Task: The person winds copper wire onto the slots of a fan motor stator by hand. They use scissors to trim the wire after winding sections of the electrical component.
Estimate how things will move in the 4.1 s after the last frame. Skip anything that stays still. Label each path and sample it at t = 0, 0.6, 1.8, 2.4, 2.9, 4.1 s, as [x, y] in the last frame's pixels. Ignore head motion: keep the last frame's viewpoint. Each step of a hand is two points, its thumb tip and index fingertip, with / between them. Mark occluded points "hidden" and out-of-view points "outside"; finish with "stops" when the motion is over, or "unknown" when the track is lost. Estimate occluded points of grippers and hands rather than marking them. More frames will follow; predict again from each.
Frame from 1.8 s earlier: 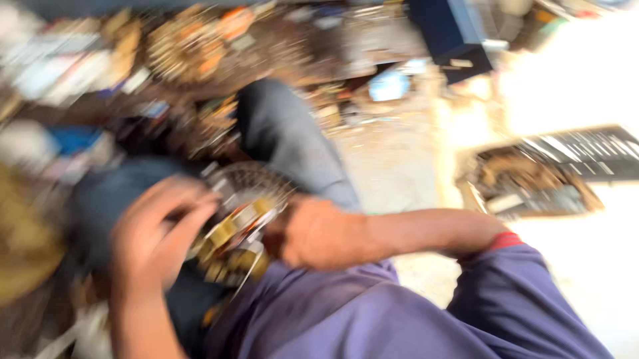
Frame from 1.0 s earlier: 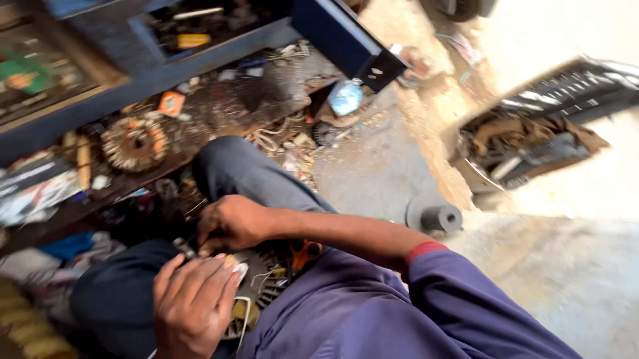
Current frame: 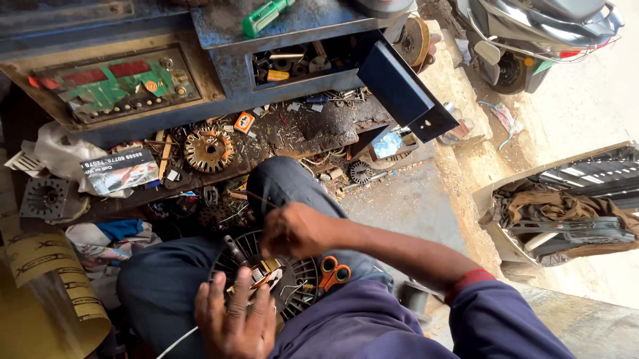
fan motor stator with shaft and yellow slot insulation: [260, 277] [254, 277] [259, 267] [264, 282] [262, 281] [257, 263]
left hand: [272, 303]/[265, 289] [229, 260]/[227, 253] [236, 250]/[230, 246] [229, 266]/[225, 256] [268, 293]/[240, 267] [223, 285]/[216, 268]
right hand: [270, 255]/[267, 254] [253, 248]/[258, 239] [259, 239]/[262, 229] [259, 240]/[264, 230] [258, 242]/[268, 233] [339, 230]/[344, 211]

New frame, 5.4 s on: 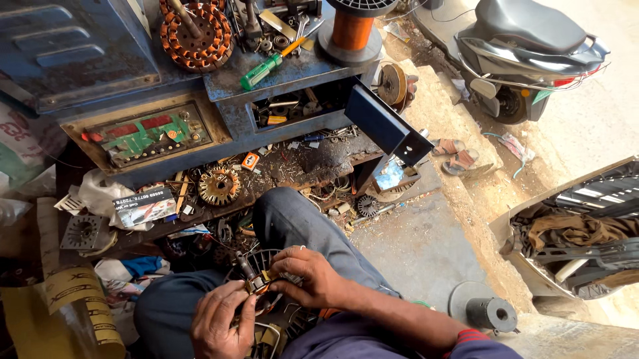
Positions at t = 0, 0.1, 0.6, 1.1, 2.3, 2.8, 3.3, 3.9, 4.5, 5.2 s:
fan motor stator with shaft and yellow slot insulation: [258, 283] [259, 285] [258, 283] [257, 282] [247, 284] [246, 295] [252, 287] [242, 282] [242, 282] [244, 295]
left hand: [252, 298]/[244, 294] [251, 294]/[246, 288] [253, 290]/[250, 280] [253, 292]/[247, 285] [252, 307]/[241, 294] [253, 319]/[247, 306] [251, 257]/[244, 260] [238, 274]/[233, 269] [244, 278]/[240, 274] [254, 254]/[246, 258]
right hand: [273, 289]/[272, 275] [275, 288]/[272, 275] [273, 286]/[268, 274] [270, 285]/[267, 274] [270, 279]/[267, 269] [265, 281]/[246, 284] [243, 241]/[246, 237] [248, 246]/[248, 244] [258, 246]/[261, 242] [251, 225]/[254, 221]

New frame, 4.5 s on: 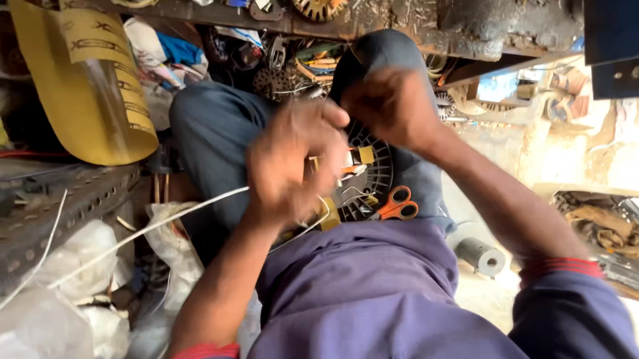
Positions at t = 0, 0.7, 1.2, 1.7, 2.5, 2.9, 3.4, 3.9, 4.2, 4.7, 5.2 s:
fan motor stator with shaft and yellow slot insulation: [353, 160] [332, 161] [342, 149] [345, 155] [345, 155] [345, 155] [355, 150] [339, 155] [334, 161] [345, 157] [358, 155]
thin copper wire strand: hidden hidden hidden hidden [344, 99] [352, 81] [362, 61] hidden hidden hidden [352, 104]
left hand: [345, 142]/[342, 133] [355, 109]/[342, 107] [351, 167]/[345, 157] [344, 130]/[341, 121] [326, 123]/[332, 114] [359, 134]/[346, 130] [360, 169]/[367, 160] [353, 174]/[361, 156] [349, 126]/[345, 114] [367, 122]/[353, 113] [350, 124]/[348, 120]
right hand: [349, 93]/[355, 90] [367, 61]/[375, 58] [383, 104]/[394, 96] [391, 127]/[387, 126] [393, 219]/[382, 208] [355, 87]/[354, 82] [359, 119]/[354, 106] [391, 131]/[392, 124] [369, 126]/[367, 115] [366, 95]/[368, 90] [357, 102]/[356, 96]

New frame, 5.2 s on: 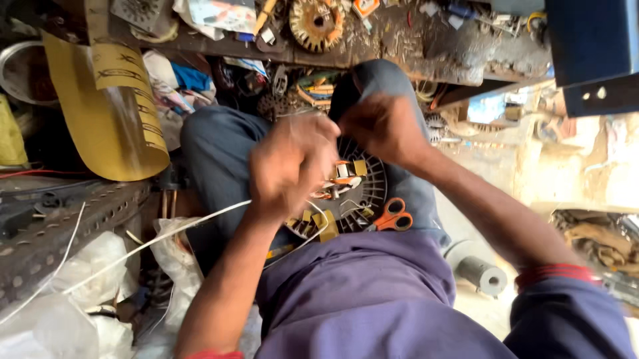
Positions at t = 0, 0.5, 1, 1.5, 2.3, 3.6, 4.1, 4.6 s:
fan motor stator with shaft and yellow slot insulation: [341, 173] [335, 165] [333, 173] [335, 184] stops
left hand: [334, 146]/[332, 142] [353, 189]/[349, 180] [327, 144]/[327, 140] [348, 136]/[343, 113] [336, 147]/[328, 139] [262, 202]/[256, 193] [275, 187]/[270, 176] [273, 178]/[272, 165]
right hand: [341, 127]/[341, 123] [386, 120]/[394, 114] [354, 201]/[368, 194] [363, 138]/[353, 122] [338, 119]/[339, 112] outside unknown

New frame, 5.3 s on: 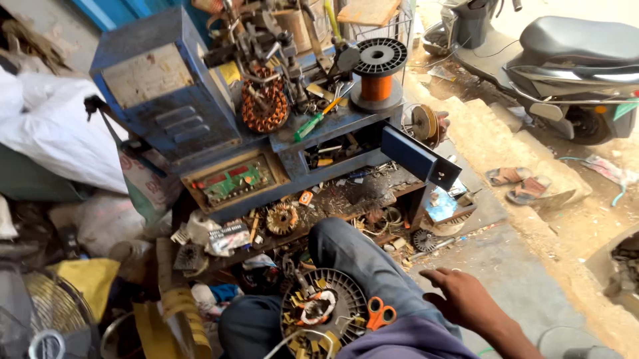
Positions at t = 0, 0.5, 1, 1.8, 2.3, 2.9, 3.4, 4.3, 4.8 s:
fan motor stator with shaft and yellow slot insulation: [315, 304] [318, 300] [314, 289] [316, 299] [319, 292] [315, 299] [315, 288] [315, 288] [311, 283]
thin copper wire strand: hidden hidden hidden [301, 260] hidden hidden [294, 259] [315, 237] [327, 226]
left hand: [291, 293]/[288, 260] [311, 293]/[303, 283] [310, 301]/[306, 295] [305, 275]/[300, 274] [305, 301]/[308, 288] [312, 267]/[308, 266] [305, 274]/[303, 271] [305, 287]/[300, 287] [318, 295]/[315, 289]
right hand: [428, 297]/[422, 270] [370, 301]/[365, 275] [325, 288]/[325, 281] [316, 274]/[316, 272] [354, 315]/[346, 304] [315, 267]/[317, 261] [315, 257]/[315, 253] [309, 262]/[312, 259] [341, 267]/[337, 266]

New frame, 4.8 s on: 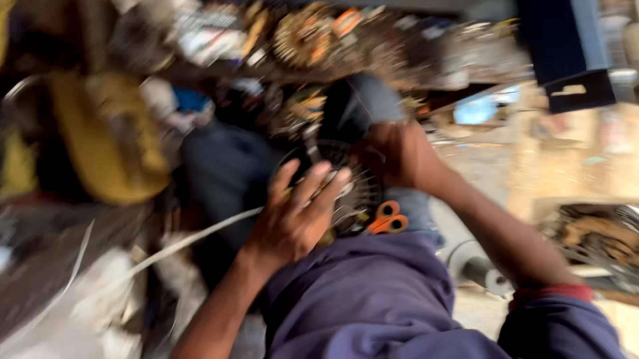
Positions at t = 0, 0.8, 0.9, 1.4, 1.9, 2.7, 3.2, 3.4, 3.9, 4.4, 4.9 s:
thin copper wire strand: [363, 103] hidden hidden hidden [330, 103] hidden hidden hidden [343, 112] [289, 89] hidden
left hand: [330, 203]/[328, 194] [318, 166]/[312, 163] [323, 155]/[312, 153] [319, 165]/[312, 151] [322, 184]/[321, 159] [329, 158]/[320, 151] [322, 158]/[319, 155] [310, 173]/[314, 169] [332, 211]/[326, 202] [311, 188]/[313, 178] [324, 155]/[316, 149]
right hand: [361, 166]/[356, 162] [330, 131]/[327, 128] [339, 150]/[338, 143] [328, 135]/[327, 130] [336, 153]/[337, 147] [342, 174]/[341, 164] [334, 146]/[340, 141] [359, 223]/[365, 215] [337, 162]/[335, 158] [367, 233]/[355, 224] [332, 131]/[333, 129]

